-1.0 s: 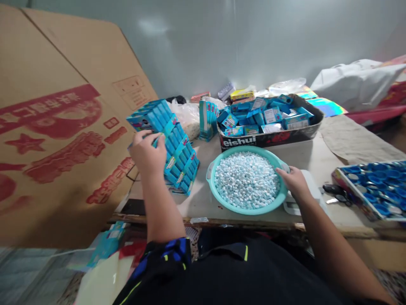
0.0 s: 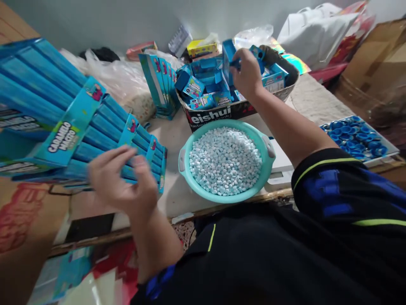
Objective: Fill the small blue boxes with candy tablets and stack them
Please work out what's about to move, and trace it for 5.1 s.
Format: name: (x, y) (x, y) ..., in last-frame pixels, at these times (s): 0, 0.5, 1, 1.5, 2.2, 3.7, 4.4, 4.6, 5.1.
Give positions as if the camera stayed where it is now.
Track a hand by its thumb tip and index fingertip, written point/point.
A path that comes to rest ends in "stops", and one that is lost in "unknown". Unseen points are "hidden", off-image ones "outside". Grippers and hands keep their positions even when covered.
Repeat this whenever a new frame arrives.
small blue candy box: (230, 61) (211, 122) (200, 130) (206, 111) (230, 128) (230, 124) (226, 126) (226, 125) (222, 126)
left hand: (151, 161)/(143, 143) (217, 131)/(212, 118) (211, 132)/(202, 121) (216, 111)/(202, 103) (238, 137)/(239, 124) (239, 130)/(241, 118) (233, 132)/(233, 125) (235, 132)/(232, 126) (234, 133)/(230, 126)
right hand: (230, 69)/(232, 62) (226, 117)/(227, 123) (215, 174)/(214, 147) (219, 154)/(215, 150) (236, 96)/(239, 93) (225, 101)/(234, 96) (225, 98)/(230, 108) (228, 94)/(227, 101) (225, 106)/(227, 111)

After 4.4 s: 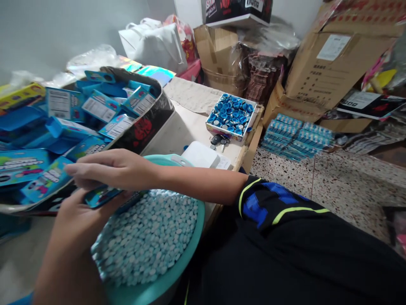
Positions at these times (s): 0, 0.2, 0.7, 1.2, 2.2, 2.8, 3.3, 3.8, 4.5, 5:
small blue candy box: (113, 198) (110, 199) (106, 204) (123, 199) (121, 201) (114, 205) (105, 203) (109, 194) (121, 200) (125, 198)
left hand: (132, 195)/(125, 187) (132, 195)/(122, 192) (133, 196)/(122, 191) (142, 204)/(132, 188) (133, 203)/(127, 185) (130, 208)/(122, 191) (120, 199)/(108, 187) (116, 196)/(107, 184) (135, 209)/(128, 188) (141, 208)/(135, 184)
right hand: (30, 203)/(84, 187) (33, 191)/(67, 185) (40, 213)/(76, 199) (82, 180)/(85, 196) (124, 173)/(105, 161) (110, 190)/(120, 182) (127, 192)/(141, 183) (144, 217)/(150, 197) (102, 192)/(103, 190) (97, 168)/(104, 166)

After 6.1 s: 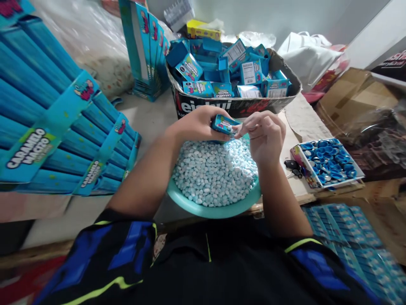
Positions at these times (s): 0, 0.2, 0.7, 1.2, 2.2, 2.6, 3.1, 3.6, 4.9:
small blue candy box: (225, 126) (224, 126) (226, 127) (219, 125) (221, 124) (216, 117) (220, 122) (226, 127) (225, 126)
left hand: (231, 142)/(233, 128) (230, 142)/(233, 128) (229, 141)/(230, 127) (228, 138)/(226, 125) (227, 131)/(223, 115) (223, 120)/(216, 106) (227, 128)/(222, 113) (233, 141)/(232, 124) (232, 140)/(231, 124)
right hand: (266, 117)/(249, 129) (270, 121)/(245, 131) (249, 121)/(226, 123) (232, 127)/(226, 131) (236, 128)/(232, 129) (211, 162)/(218, 150) (219, 144)/(222, 147) (252, 82)/(247, 95) (269, 105)/(248, 120)

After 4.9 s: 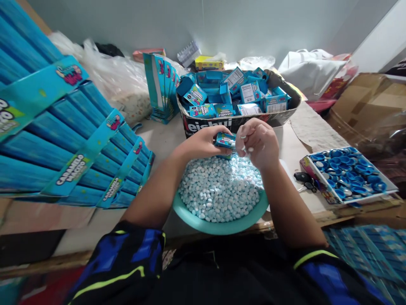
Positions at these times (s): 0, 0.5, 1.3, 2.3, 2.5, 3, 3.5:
small blue candy box: (226, 142) (228, 143) (219, 143) (221, 141) (219, 143) (214, 125) (146, 136)
left hand: (233, 155)/(233, 139) (231, 154)/(231, 140) (225, 149)/(225, 136) (224, 151)/(225, 138) (225, 152)/(225, 138) (221, 130)/(214, 115) (162, 136)/(147, 134)
right hand: (256, 124)/(244, 137) (242, 131)/(227, 141) (229, 143)/(228, 147) (226, 149)/(219, 140) (226, 148)/(225, 145) (227, 151)/(229, 144) (224, 161)/(223, 155)

